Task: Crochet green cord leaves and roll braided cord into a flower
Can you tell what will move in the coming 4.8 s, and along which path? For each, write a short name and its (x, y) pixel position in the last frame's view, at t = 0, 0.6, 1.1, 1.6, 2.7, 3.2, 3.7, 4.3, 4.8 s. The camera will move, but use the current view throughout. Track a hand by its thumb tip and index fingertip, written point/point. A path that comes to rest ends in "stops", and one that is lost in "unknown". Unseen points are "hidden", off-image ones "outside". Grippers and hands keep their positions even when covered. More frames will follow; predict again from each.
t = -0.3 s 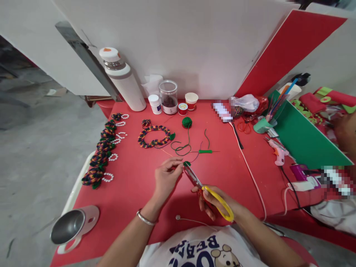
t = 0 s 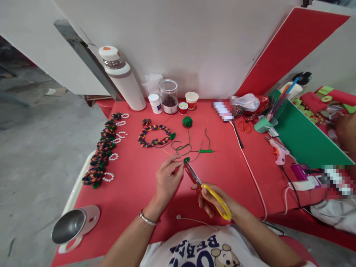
scissors with yellow and red handles: (204, 190) (204, 188) (204, 188) (204, 188) (203, 188) (203, 188) (203, 188) (211, 189) (238, 158)
green crocheted leaf: (187, 159) (190, 165) (188, 165) (189, 167) (189, 168) (188, 168) (189, 168) (188, 167) (203, 186)
left hand: (181, 163)/(186, 164) (184, 166)/(186, 167) (185, 166)/(184, 169) (187, 166)/(185, 168) (188, 169)/(186, 171) (188, 169)/(186, 172) (188, 170)/(186, 173) (186, 168)/(184, 170) (179, 162)/(180, 166)
right hand: (203, 188)/(192, 188) (199, 188)/(190, 189) (199, 188)/(190, 188) (200, 187)/(192, 187) (197, 186)/(194, 185) (197, 187)/(193, 187) (197, 188)/(193, 188) (204, 189)/(196, 183) (239, 162)/(241, 155)

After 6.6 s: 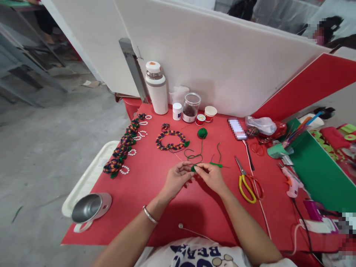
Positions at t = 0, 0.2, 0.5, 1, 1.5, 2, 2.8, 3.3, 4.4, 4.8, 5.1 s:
green crocheted leaf: (193, 169) (190, 166) (186, 162) (179, 159) (179, 159) (181, 160) (195, 160) (200, 161) (200, 164) (197, 162) (197, 160)
green crocheted leaf: (187, 144) (187, 144) (187, 144) (186, 144) (187, 154) (194, 151) (202, 159) (204, 161) (212, 152) stops
left hand: (195, 173)/(191, 164) (191, 168)/(189, 163) (187, 163)/(184, 162) (181, 159)/(177, 159) (181, 160)/(178, 158) (181, 161)/(179, 159) (199, 162)/(195, 160) (200, 155)/(199, 161) (200, 160)/(199, 163) (196, 154)/(197, 162) (200, 159)/(196, 161)
right hand: (195, 168)/(192, 171) (193, 164)/(190, 167) (194, 154)/(191, 156) (188, 143)/(186, 143) (188, 149)/(185, 146) (195, 151)/(197, 148) (202, 161)/(200, 163) (202, 162)/(204, 162) (201, 165)/(198, 167) stops

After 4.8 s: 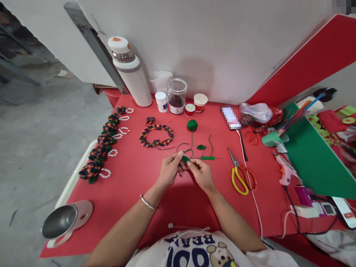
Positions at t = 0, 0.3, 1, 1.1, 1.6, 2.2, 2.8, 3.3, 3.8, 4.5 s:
green crocheted leaf: (185, 159) (186, 156) (182, 151) (183, 149) (188, 142) stops
green crocheted leaf: (201, 148) (201, 148) (199, 148) (200, 146) (199, 140) (202, 138) stops
multicolored braided cord: (156, 136) (156, 136) (156, 136) (156, 136) (156, 136) (157, 135) (173, 150) stops
green-handled crochet hook: (209, 158) (209, 158) (209, 158) (209, 158) (209, 158) (214, 148) (216, 144) (215, 139) stops
pink steel-lined mug: (66, 221) (66, 221) (66, 221) (66, 221) (66, 221) (66, 221) (66, 221) (66, 221) (72, 212) (72, 213)
left hand: (183, 151)/(185, 159) (187, 157)/(185, 158) (182, 148)/(180, 148) (183, 147)/(182, 146) (173, 143)/(176, 141) (185, 157)/(182, 145) (198, 175)/(197, 163) (96, 236)/(103, 229) (62, 233)/(53, 234) (164, 237)/(166, 227)
right hand: (188, 162)/(187, 167) (190, 160)/(187, 166) (201, 149)/(201, 148) (202, 146)/(201, 146) (204, 140)/(202, 140) (201, 158)/(198, 156) (205, 147)/(203, 142) (196, 157)/(193, 152) (187, 177)/(183, 172) (168, 237)/(167, 232)

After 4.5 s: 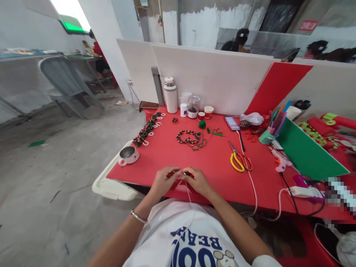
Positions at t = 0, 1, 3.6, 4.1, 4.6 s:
white wired earphone: (184, 175) (187, 171) hidden hidden (292, 165)
left hand: (178, 172)/(180, 172) (183, 169)/(184, 169) (199, 149)/(200, 152) stops
right hand: (181, 176)/(180, 174) (184, 167)/(185, 170) unknown

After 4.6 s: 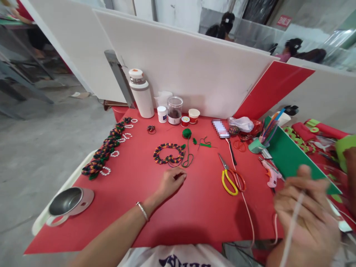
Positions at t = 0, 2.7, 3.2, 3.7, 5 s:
left hand: (184, 175)/(186, 177) (183, 177)/(187, 179) (183, 177)/(187, 178) (171, 160)/(174, 160) (172, 159)/(173, 158)

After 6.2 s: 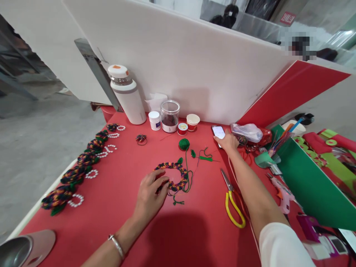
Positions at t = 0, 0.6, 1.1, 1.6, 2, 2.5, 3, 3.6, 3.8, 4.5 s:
scissors with yellow and red handles: (234, 198) (234, 198) (234, 198) (234, 198) (234, 198) (234, 198) (233, 195) (243, 208) (252, 192) (250, 189)
multicolored braided cord: (171, 176) (178, 176) (183, 173) (184, 172) (184, 172) (185, 172) (185, 174) (186, 176) (184, 177) (186, 175)
left hand: (167, 181)/(170, 180) (175, 178)/(178, 176) (182, 172)/(184, 171) (182, 173)/(184, 171) (182, 172)/(184, 171) (181, 171)/(183, 171) (181, 171)/(183, 172) (180, 173)/(183, 174) stops
right hand: (216, 136)/(226, 132) (228, 141)/(225, 127) (232, 149)/(227, 136) (233, 148)/(233, 132) (231, 146)/(228, 134) (227, 152)/(223, 143) (235, 207)/(235, 192) (242, 215)/(247, 198) (256, 199)/(258, 191) (213, 138)/(219, 132)

